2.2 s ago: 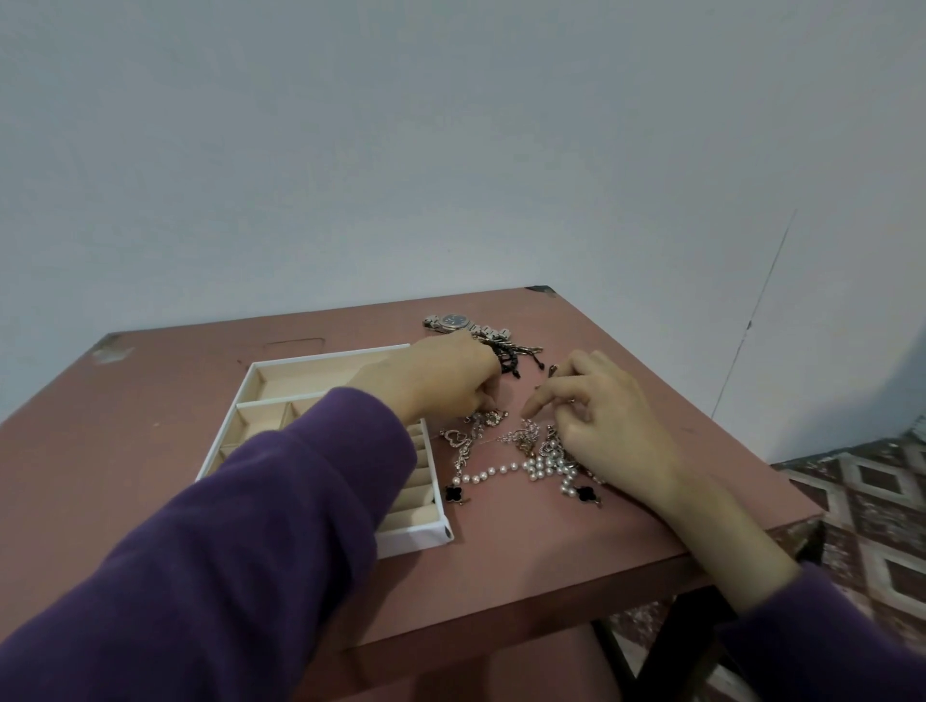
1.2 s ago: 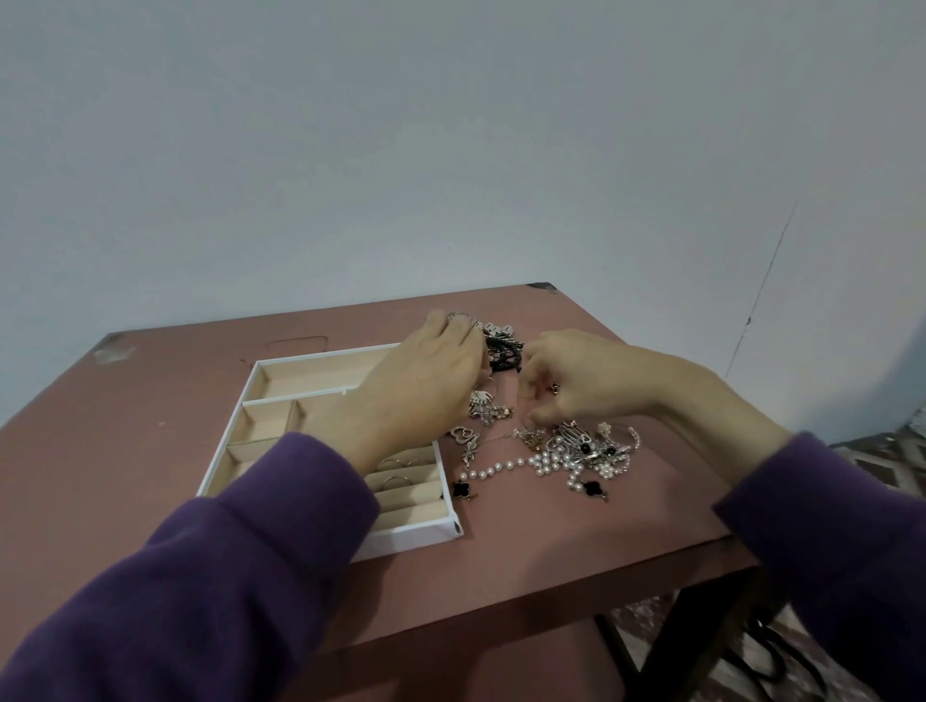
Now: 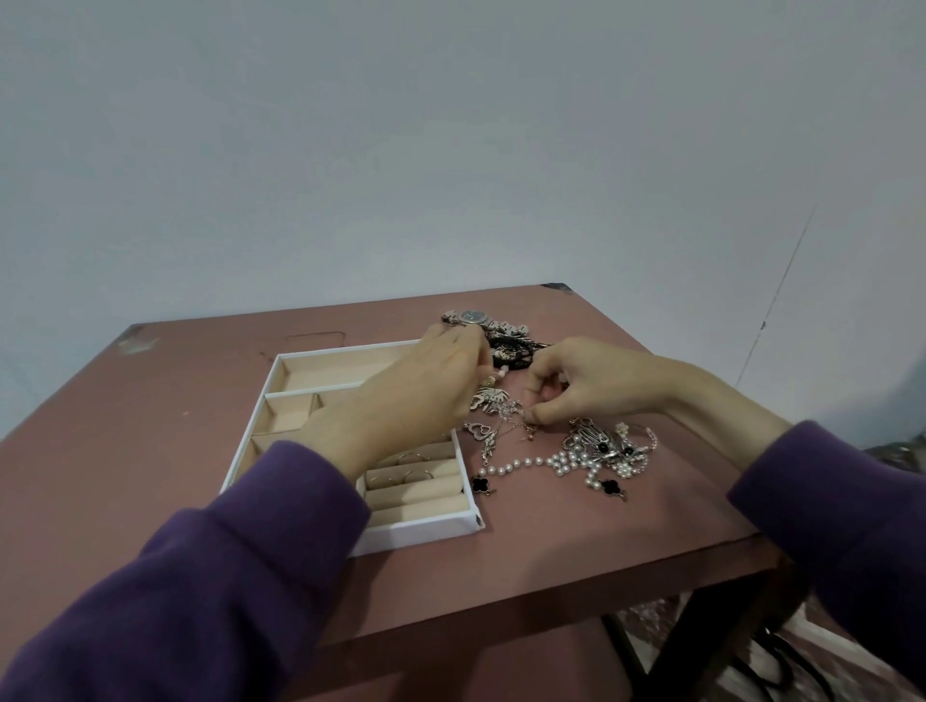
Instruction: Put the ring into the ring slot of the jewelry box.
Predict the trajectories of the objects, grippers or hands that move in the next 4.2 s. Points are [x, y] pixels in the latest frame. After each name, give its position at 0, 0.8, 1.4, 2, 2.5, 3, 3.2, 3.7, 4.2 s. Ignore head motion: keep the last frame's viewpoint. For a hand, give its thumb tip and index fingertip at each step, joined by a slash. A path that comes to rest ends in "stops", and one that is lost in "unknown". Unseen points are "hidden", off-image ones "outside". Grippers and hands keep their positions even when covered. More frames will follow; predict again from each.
thin metal ring: hidden hidden hidden hidden [528, 427] [494, 423] [437, 441] [432, 471] [429, 473]
small gold filigree earring: [527, 427] [570, 390] [560, 408] hidden hidden hidden hidden hidden hidden
left hand: [493, 361]/[488, 366] [503, 375]/[513, 368] [500, 375]/[508, 368] [497, 373]/[506, 366] [496, 370]/[506, 364] [449, 379]/[463, 366] [407, 415]/[427, 400] [394, 450]/[413, 443] [411, 469]/[428, 463]
right hand: [527, 419]/[530, 419] [560, 372]/[566, 375] [521, 384]/[526, 386] [529, 424]/[527, 429] [524, 435]/[523, 428] [494, 426]/[504, 415] [441, 445]/[464, 437] [446, 460]/[446, 467] [441, 471]/[438, 478]

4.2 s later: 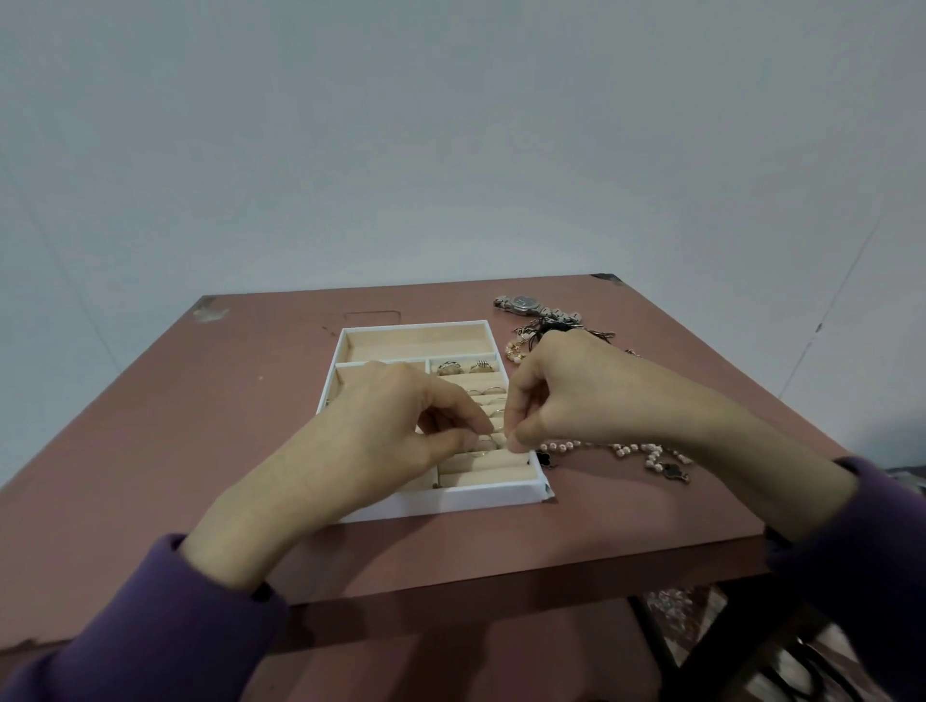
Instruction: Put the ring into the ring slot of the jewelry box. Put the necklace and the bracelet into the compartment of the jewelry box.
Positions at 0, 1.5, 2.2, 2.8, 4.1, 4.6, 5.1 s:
pearl strand with black clover: [567, 446] [567, 446] [567, 446] hidden [574, 427] [673, 275] [687, 280]
left hand: [485, 437]/[501, 432] [499, 431]/[509, 431] [348, 353]/[352, 336] [343, 366]/[355, 352] [532, 366]/[552, 363] [592, 389]/[605, 382] [632, 425]/[605, 407]
right hand: [508, 443]/[507, 448] [504, 432]/[498, 435] [519, 363]/[501, 358] [516, 378]/[494, 343] [585, 425]/[585, 427] [709, 241]/[711, 239] [699, 259]/[698, 257]

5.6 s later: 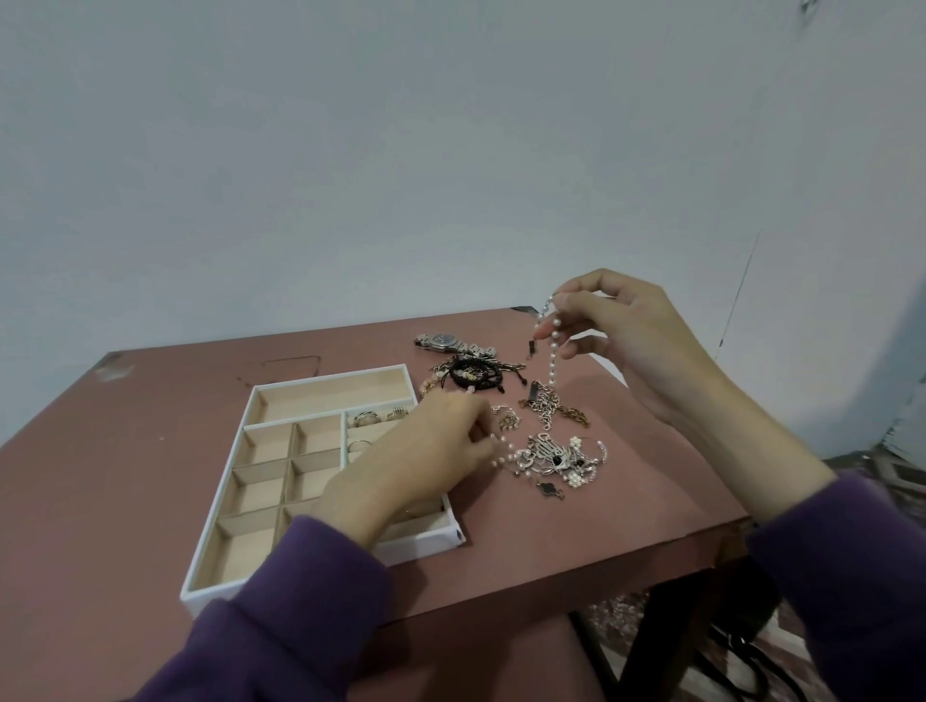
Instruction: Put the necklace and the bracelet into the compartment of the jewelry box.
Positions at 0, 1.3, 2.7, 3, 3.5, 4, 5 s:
pearl strand with black clover: [551, 324] [283, 346] [267, 450] stops
pearl strand with black clover: [514, 460] [234, 426] [260, 453] stops
beaded hoop earring with flower: [580, 475] [580, 475] [580, 475] [580, 475] [580, 475] [578, 477] [573, 378]
black stone drop earring: [577, 463] hidden hidden hidden hidden hidden [547, 396]
left hand: [500, 429]/[500, 433] [249, 402]/[251, 401] [212, 401]/[234, 379] [309, 408]/[331, 395] [514, 434]/[535, 420] [541, 437]/[555, 423] [545, 424]/[548, 404]
right hand: [555, 305]/[552, 305] [277, 321]/[276, 314] [266, 412]/[250, 414] [368, 390]/[354, 391] [574, 438]/[549, 442] [561, 490]/[580, 471] [584, 369]/[585, 373]

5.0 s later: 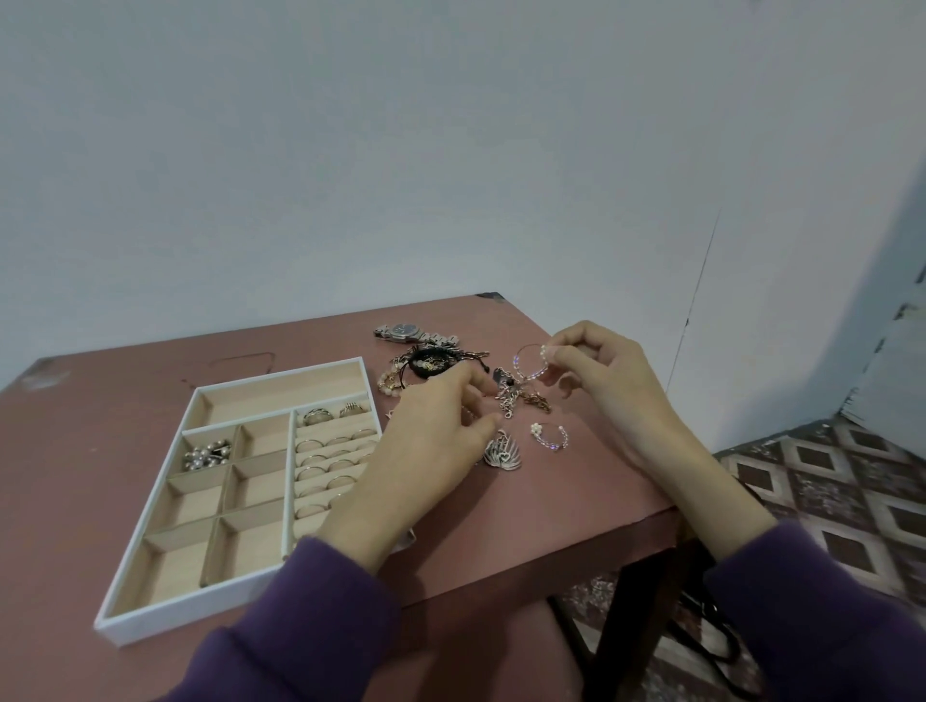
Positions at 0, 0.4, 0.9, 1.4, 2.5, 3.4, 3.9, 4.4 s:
beaded hoop earring with flower: [531, 363] [528, 370] [530, 374] [422, 347] [240, 387] [262, 441] stops
black stone drop earring: [505, 384] [508, 399] [487, 388] [321, 357] [190, 425] [216, 454] stops
left hand: [503, 413]/[505, 392] [523, 403]/[519, 398] [498, 380]/[500, 382] [333, 349]/[334, 339] [193, 423]/[203, 412] [177, 431]/[209, 416] [196, 441]/[238, 440] [272, 421]/[305, 414]
right hand: [542, 354]/[542, 357] [538, 356]/[540, 359] [526, 367]/[544, 371] [415, 338]/[433, 338] [218, 378]/[241, 371] [245, 443]/[247, 436] [248, 424]/[239, 428] [396, 393]/[385, 394]

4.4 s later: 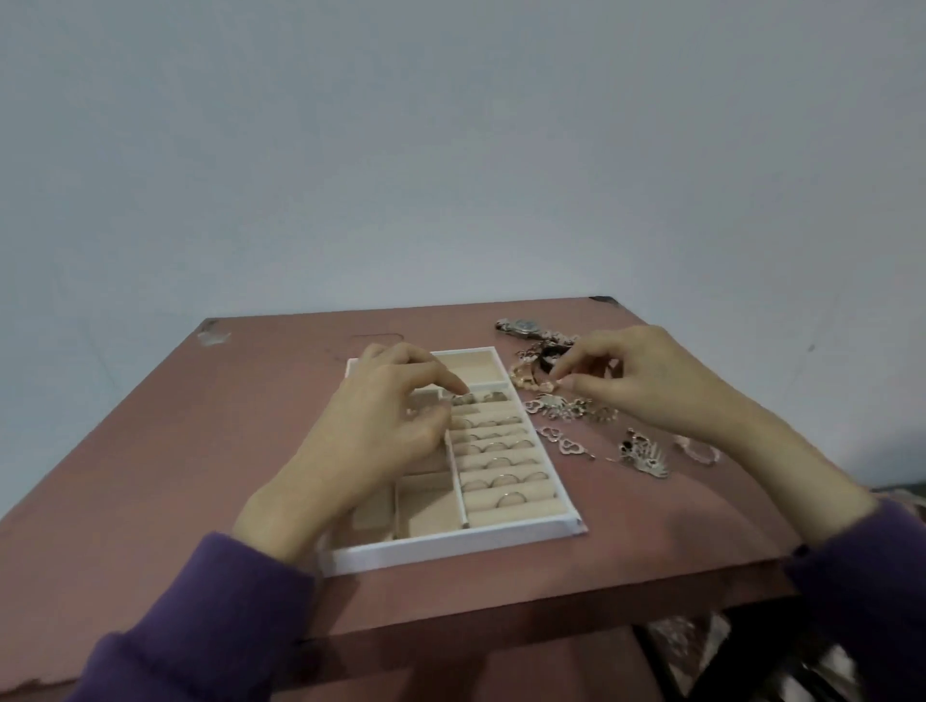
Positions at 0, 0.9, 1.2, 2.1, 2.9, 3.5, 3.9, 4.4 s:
beaded hoop earring with flower: [697, 450] [683, 435] [657, 374] [640, 356] [418, 374] [413, 404] [418, 415] [427, 415]
black stone drop earring: [627, 447] [627, 447] [631, 448] [589, 393] [380, 387] [379, 417] stops
left hand: [452, 396]/[476, 394] [625, 419]/[652, 412] [650, 450]/[655, 429] [597, 364]/[620, 350] [367, 365]/[385, 356] [366, 406]/[391, 403] [356, 403]/[387, 406] [418, 406]/[396, 415]
right hand: [558, 384]/[548, 384] [676, 438]/[687, 443] [655, 365]/[661, 373] [638, 350]/[641, 354] [412, 368]/[425, 369] [408, 389]/[419, 398] [413, 404]/[422, 400] [416, 377]/[420, 383]

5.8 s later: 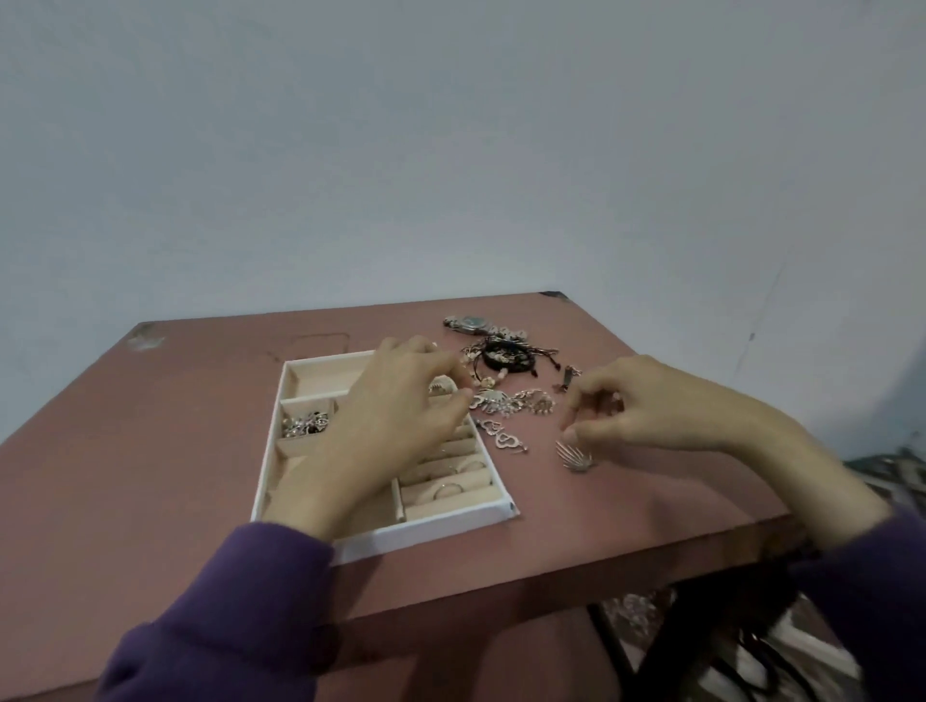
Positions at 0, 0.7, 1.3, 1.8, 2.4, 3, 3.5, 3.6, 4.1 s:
silver wing-shaped earring: [574, 456] [553, 424] [510, 380] [545, 364] [537, 368] [293, 422] [265, 467] [274, 470] hidden
silver heart earring: [502, 436] [502, 436] [502, 436] [508, 434] [491, 383] [264, 383] [260, 399] [265, 399] [331, 451]
left hand: [476, 383]/[476, 385] [570, 503]/[543, 479] [518, 531]/[512, 497] [526, 439]/[537, 425] [514, 379]/[510, 383] [266, 351]/[268, 359] [264, 369]/[265, 376] [272, 373]/[273, 379] [354, 421]/[352, 430]
right hand: [559, 439]/[558, 437] [546, 433]/[554, 433] [504, 384]/[510, 389] [541, 364]/[545, 366] [532, 372]/[536, 376] [301, 427]/[305, 424] [265, 462]/[265, 465] [279, 429]/[282, 437] [429, 354]/[429, 364]

